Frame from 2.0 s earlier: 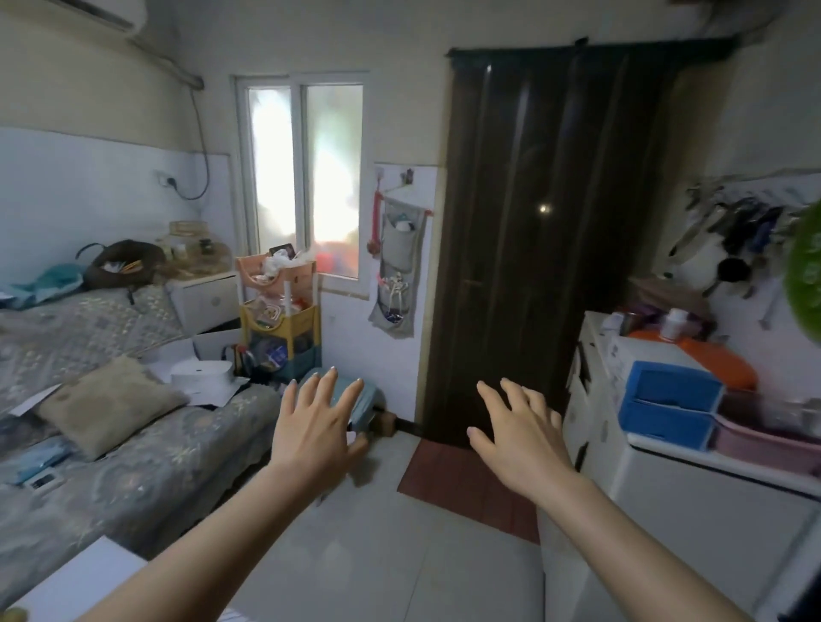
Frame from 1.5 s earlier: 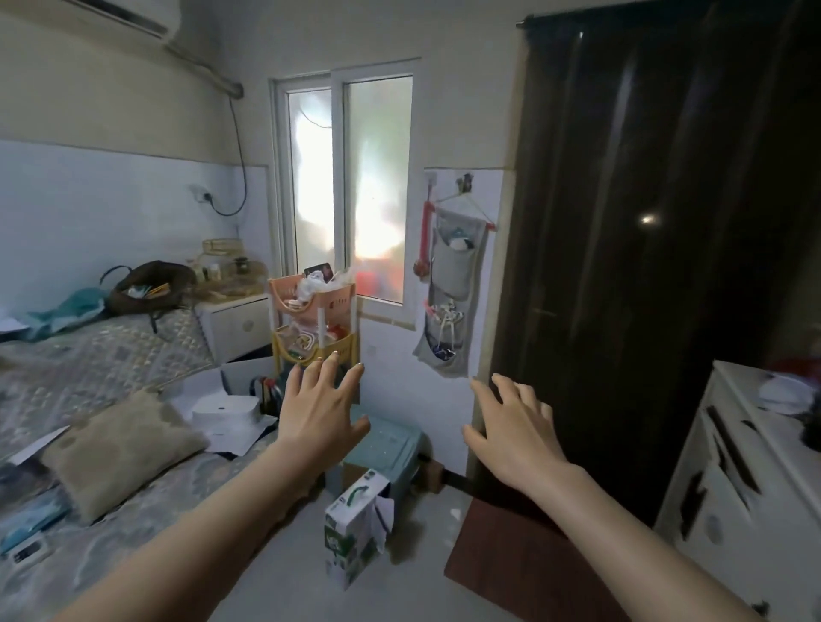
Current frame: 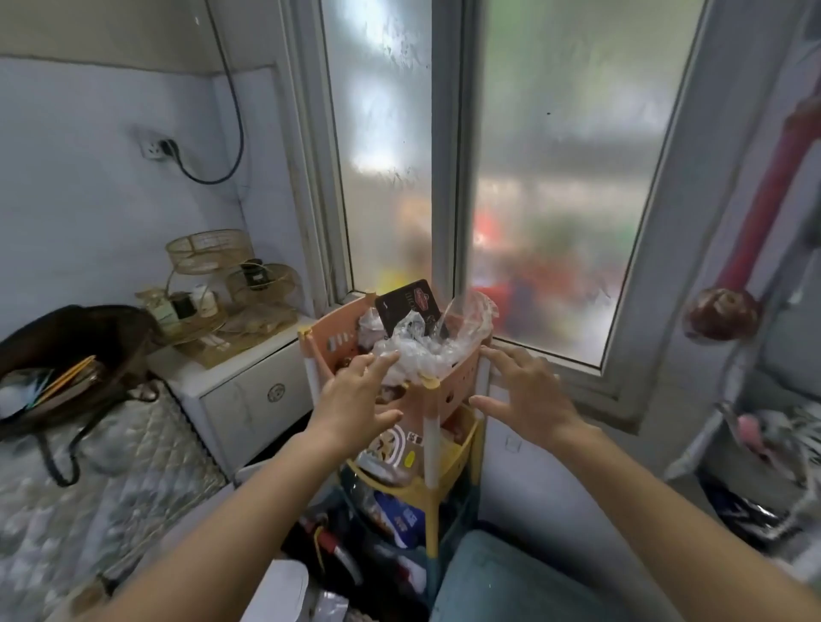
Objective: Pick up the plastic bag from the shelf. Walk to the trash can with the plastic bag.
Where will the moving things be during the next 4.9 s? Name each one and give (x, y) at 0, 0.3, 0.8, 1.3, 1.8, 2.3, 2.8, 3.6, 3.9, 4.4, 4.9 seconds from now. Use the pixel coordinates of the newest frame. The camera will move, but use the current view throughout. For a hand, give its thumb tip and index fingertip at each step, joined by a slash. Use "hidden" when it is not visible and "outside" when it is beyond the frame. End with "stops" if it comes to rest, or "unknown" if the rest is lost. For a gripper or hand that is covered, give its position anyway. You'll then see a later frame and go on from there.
clear plastic bag: (430, 346) (430, 346) (428, 340) (462, 326) (739, 617) hidden hidden hidden hidden hidden hidden
left hand: (404, 410)/(396, 348) (422, 351)/(405, 299) (417, 342)/(398, 311) (434, 322)/(421, 304) (701, 556)/(677, 447) unknown
right hand: (469, 397)/(483, 346) (461, 350)/(459, 307) (466, 335)/(472, 330) (498, 321)/(509, 316) outside unknown

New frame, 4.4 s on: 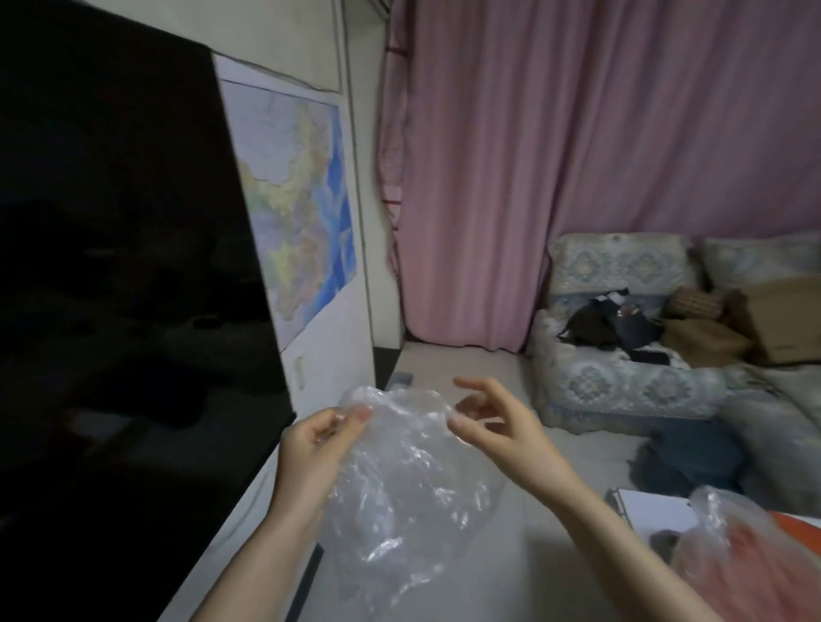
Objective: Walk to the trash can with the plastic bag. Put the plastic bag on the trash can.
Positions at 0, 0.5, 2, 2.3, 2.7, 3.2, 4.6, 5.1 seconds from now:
clear plastic bag: (404, 487) (412, 323) (404, 248) (393, 240) (395, 247) (403, 247) (412, 229) (402, 235)
left hand: (370, 411)/(368, 423) (397, 289)/(382, 288) (379, 236)/(380, 235) (374, 237)/(373, 240) (381, 242)/(380, 249) (380, 248)/(387, 249) (392, 246)/(379, 253) (394, 242)/(387, 258)
right hand: (444, 419)/(450, 389) (436, 327)/(446, 311) (423, 243)/(422, 241) (410, 231)/(406, 225) (396, 241)/(392, 238) (404, 242)/(406, 238) (394, 209)/(393, 210) (393, 207)/(390, 206)

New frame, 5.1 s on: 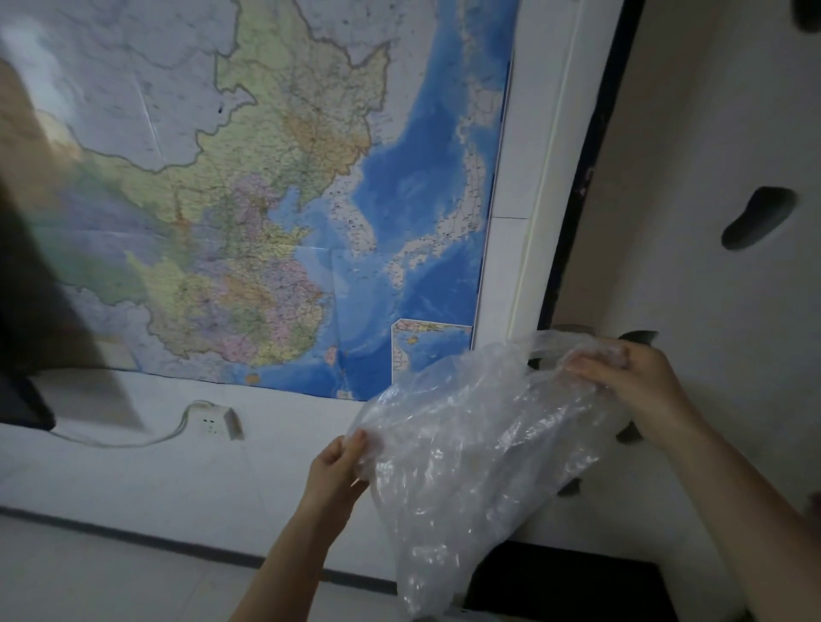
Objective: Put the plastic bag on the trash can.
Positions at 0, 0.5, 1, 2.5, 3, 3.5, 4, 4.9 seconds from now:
clear plastic bag: (468, 455) (467, 477) (493, 523) (492, 570) (485, 578) (470, 586) (467, 606) (462, 621)
left hand: (369, 433)/(375, 445) (339, 464)/(341, 468) (517, 450)/(507, 419) (457, 534)/(445, 525) (451, 578)/(439, 573) (438, 597)/(425, 592) outside/(421, 617) outside/(425, 583)
right hand: (568, 363)/(567, 353) (592, 384)/(596, 376) (503, 416)/(503, 397) (523, 544)/(531, 537) (520, 591)/(521, 556) (510, 616)/(509, 586) outside/(507, 608) outside/(502, 612)

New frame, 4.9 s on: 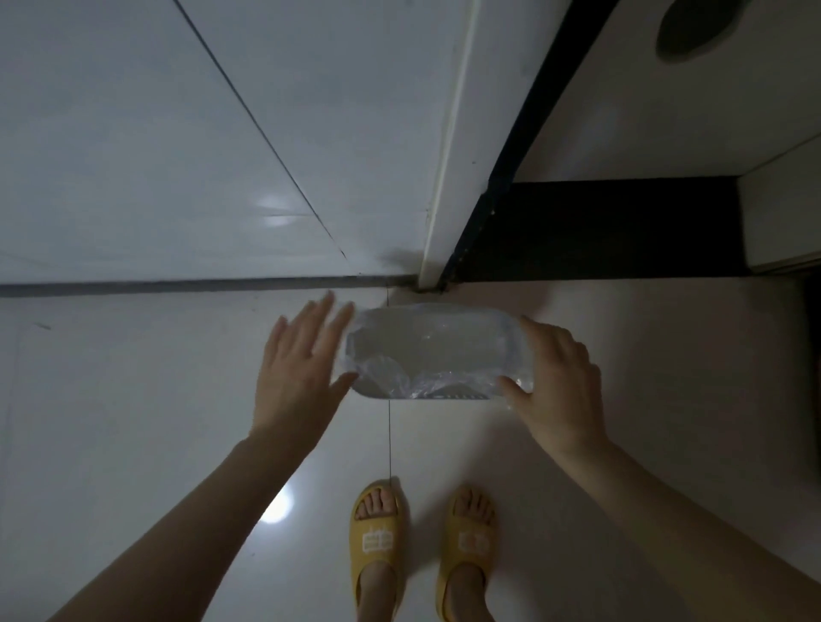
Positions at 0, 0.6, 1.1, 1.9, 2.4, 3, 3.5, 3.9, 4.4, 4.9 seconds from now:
clear plastic bag: (436, 351) (422, 352) (437, 357) (435, 349) (409, 348) (404, 357) (412, 358) (413, 362) (406, 355) (417, 360)
left hand: (359, 375)/(344, 302) (351, 370)/(354, 310) (371, 306)/(359, 280) (359, 311)/(354, 322) (312, 358)/(325, 378) (311, 390)/(311, 401) (300, 388)/(292, 377) (335, 337)/(334, 326) (315, 304)/(318, 320) (326, 330)/(332, 333)
right hand: (498, 376)/(521, 319) (473, 384)/(495, 311) (486, 315)/(495, 295) (489, 309)/(487, 317) (389, 384)/(397, 363) (368, 410)/(373, 414) (387, 391)/(389, 380) (400, 308)/(397, 289) (392, 299)/(395, 305) (394, 297)/(399, 295)

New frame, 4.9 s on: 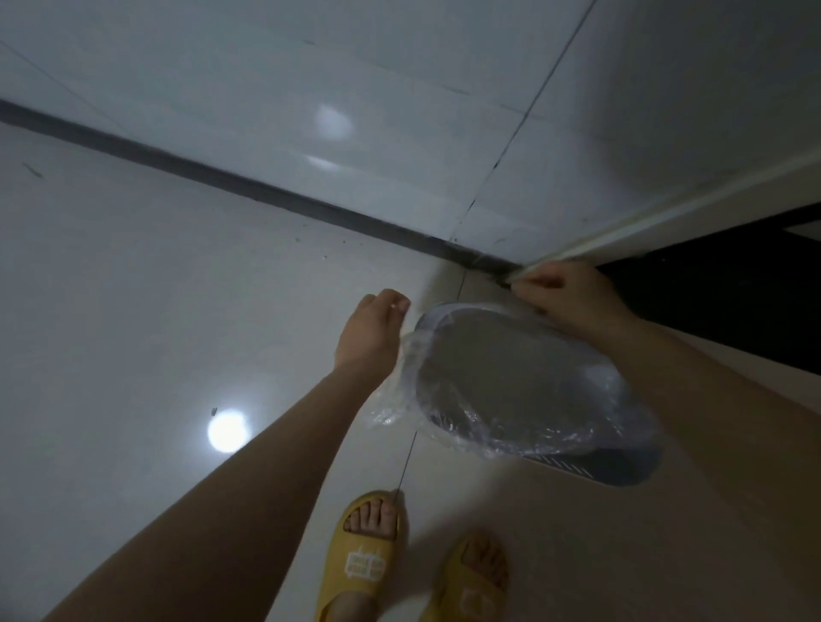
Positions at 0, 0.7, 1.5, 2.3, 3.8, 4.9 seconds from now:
clear plastic bag: (513, 382) (576, 416) (571, 408) (574, 402) (539, 401) (535, 396)
left hand: (401, 300)/(403, 305) (674, 347)/(681, 324) (677, 363)/(671, 362) (541, 458)/(514, 467) (442, 454)/(443, 444) (447, 435)/(453, 303)
right hand: (511, 287)/(513, 286) (682, 385)/(710, 394) (682, 405)/(672, 424) (651, 486)/(637, 521) (603, 506)/(609, 511) (481, 449)/(486, 311)

